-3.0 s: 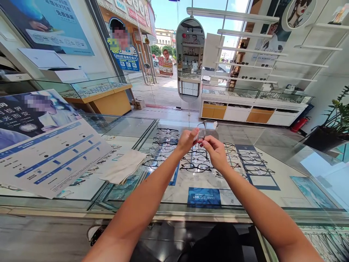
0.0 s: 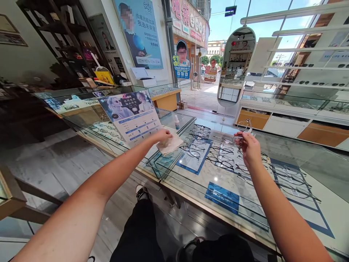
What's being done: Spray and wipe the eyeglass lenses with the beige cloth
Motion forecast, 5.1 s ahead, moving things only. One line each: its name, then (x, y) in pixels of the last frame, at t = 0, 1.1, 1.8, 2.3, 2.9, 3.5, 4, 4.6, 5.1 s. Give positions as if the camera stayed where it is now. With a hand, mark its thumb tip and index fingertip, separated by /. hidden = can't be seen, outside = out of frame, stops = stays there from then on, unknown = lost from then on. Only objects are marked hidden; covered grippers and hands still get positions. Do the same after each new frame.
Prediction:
thin-framed eyeglasses: (244, 133) (245, 130) (241, 129) (237, 129) (237, 130) (238, 129) (228, 131) (227, 133) (227, 135)
beige cleaning cloth: (170, 143) (234, 128) (231, 136) (229, 140) (230, 141) (230, 139) (221, 130) (219, 132) (217, 133)
left hand: (175, 138)/(169, 137) (230, 128)/(230, 127) (236, 136)/(231, 132) (240, 144)/(237, 143) (237, 140)/(237, 145) (234, 133)/(236, 142) (223, 121)/(227, 129) (227, 130)/(229, 131) (226, 124)/(229, 133)
right hand: (241, 133)/(238, 134) (247, 129)/(243, 128) (242, 131)/(238, 130) (238, 132)/(233, 133) (240, 132)/(236, 133) (239, 131)/(235, 133) (231, 135)/(227, 137) (230, 136)/(227, 139) (227, 138)/(224, 141)

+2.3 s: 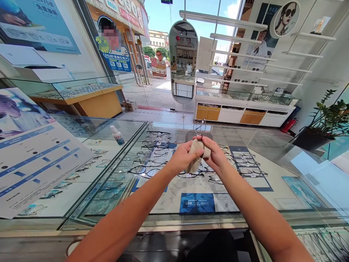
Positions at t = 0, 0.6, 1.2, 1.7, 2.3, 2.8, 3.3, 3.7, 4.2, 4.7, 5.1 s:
thin-framed eyeglasses: (200, 134) (200, 135) (201, 134) (192, 139) (190, 141) (191, 144) (190, 145) (191, 143) (194, 144) (202, 139) (205, 133)
beige cleaning cloth: (195, 155) (197, 156) (196, 154) (186, 146) (185, 148) (183, 150) (183, 150) (186, 147) (188, 146) (190, 145) (195, 150)
left hand: (207, 152)/(203, 149) (203, 148)/(203, 151) (198, 141)/(202, 148) (182, 128)/(189, 135) (190, 140)/(192, 137) (187, 133)/(192, 140) (189, 133)/(189, 140) (189, 135)/(193, 135) (183, 130)/(188, 136) (185, 131)/(186, 133) (194, 139)/(197, 138)
right hand: (202, 138)/(197, 139) (204, 137)/(200, 139) (203, 137)/(199, 138) (196, 144)/(192, 146) (195, 145)/(192, 148) (192, 148)/(189, 152) (189, 151)/(185, 153) (195, 144)/(192, 147) (196, 143)/(194, 146) (205, 136)/(201, 138) (207, 134)/(202, 134)

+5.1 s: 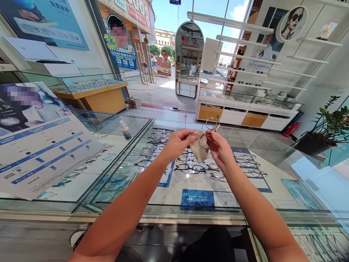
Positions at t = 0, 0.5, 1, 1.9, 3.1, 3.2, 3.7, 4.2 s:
beige cleaning cloth: (199, 147) (202, 147) (201, 148) (199, 155) (200, 153) (200, 153) (200, 151) (202, 149)
left hand: (200, 136)/(202, 136) (198, 141)/(202, 140) (203, 148)/(201, 139) (204, 147)/(198, 151) (208, 146)/(206, 143) (208, 147)/(207, 144) (207, 147)/(205, 147) (211, 149)/(207, 142)

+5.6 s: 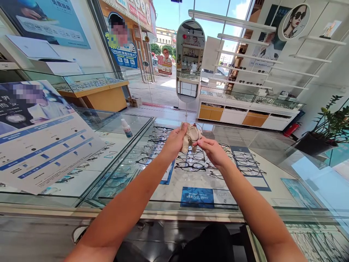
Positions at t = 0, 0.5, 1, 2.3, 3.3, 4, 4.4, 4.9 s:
thin-framed eyeglasses: (195, 139) (196, 140) (197, 139) (197, 140) (197, 135) (219, 81) (228, 84) (222, 80)
beige cleaning cloth: (189, 138) (189, 141) (192, 139) (193, 140) (187, 135) (183, 90) (186, 96) (180, 90)
left hand: (188, 122)/(194, 130) (193, 128)/(192, 130) (200, 138)/(199, 135) (200, 134)/(196, 136) (202, 139)/(195, 121) (208, 94)/(187, 63) (215, 97)/(191, 63) (215, 94)/(189, 63)
right hand: (197, 142)/(194, 145) (199, 141)/(196, 144) (200, 140)/(197, 145) (197, 142)/(194, 148) (206, 136)/(204, 145) (246, 102)/(255, 87) (244, 108)/(263, 82) (240, 104)/(257, 77)

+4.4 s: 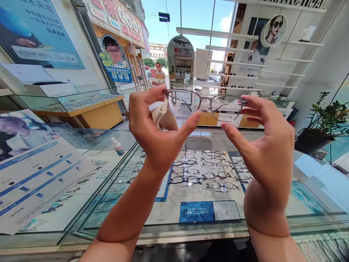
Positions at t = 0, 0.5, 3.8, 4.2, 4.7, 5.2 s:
beige cleaning cloth: (164, 118) (158, 113) (163, 115) (164, 114) (163, 116) (157, 114)
left hand: (195, 115)/(165, 87) (194, 113)/(164, 86) (196, 113)/(176, 95) (195, 112)/(178, 94) (196, 112)/(178, 95) (191, 109)/(174, 90)
right hand: (225, 124)/(239, 98) (221, 120)/(233, 93) unknown

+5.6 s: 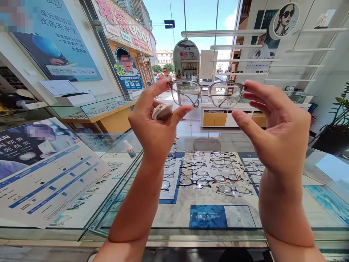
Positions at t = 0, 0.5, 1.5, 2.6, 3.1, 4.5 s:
thin-framed eyeglasses: (206, 92) (203, 92) (205, 96) (210, 100) (209, 99) (278, 198)
beige cleaning cloth: (162, 112) (167, 113) (171, 118) (176, 118) (175, 118) (198, 230)
left hand: (192, 105)/(171, 83) (195, 106)/(173, 77) (199, 109)/(170, 86) (208, 112)/(178, 94) (205, 110)/(173, 86) (214, 196)/(213, 199)
right hand: (238, 114)/(242, 82) (233, 114)/(243, 75) (247, 97)/(237, 88) (246, 97)/(233, 87) (245, 99)/(231, 90) (284, 203)/(281, 204)

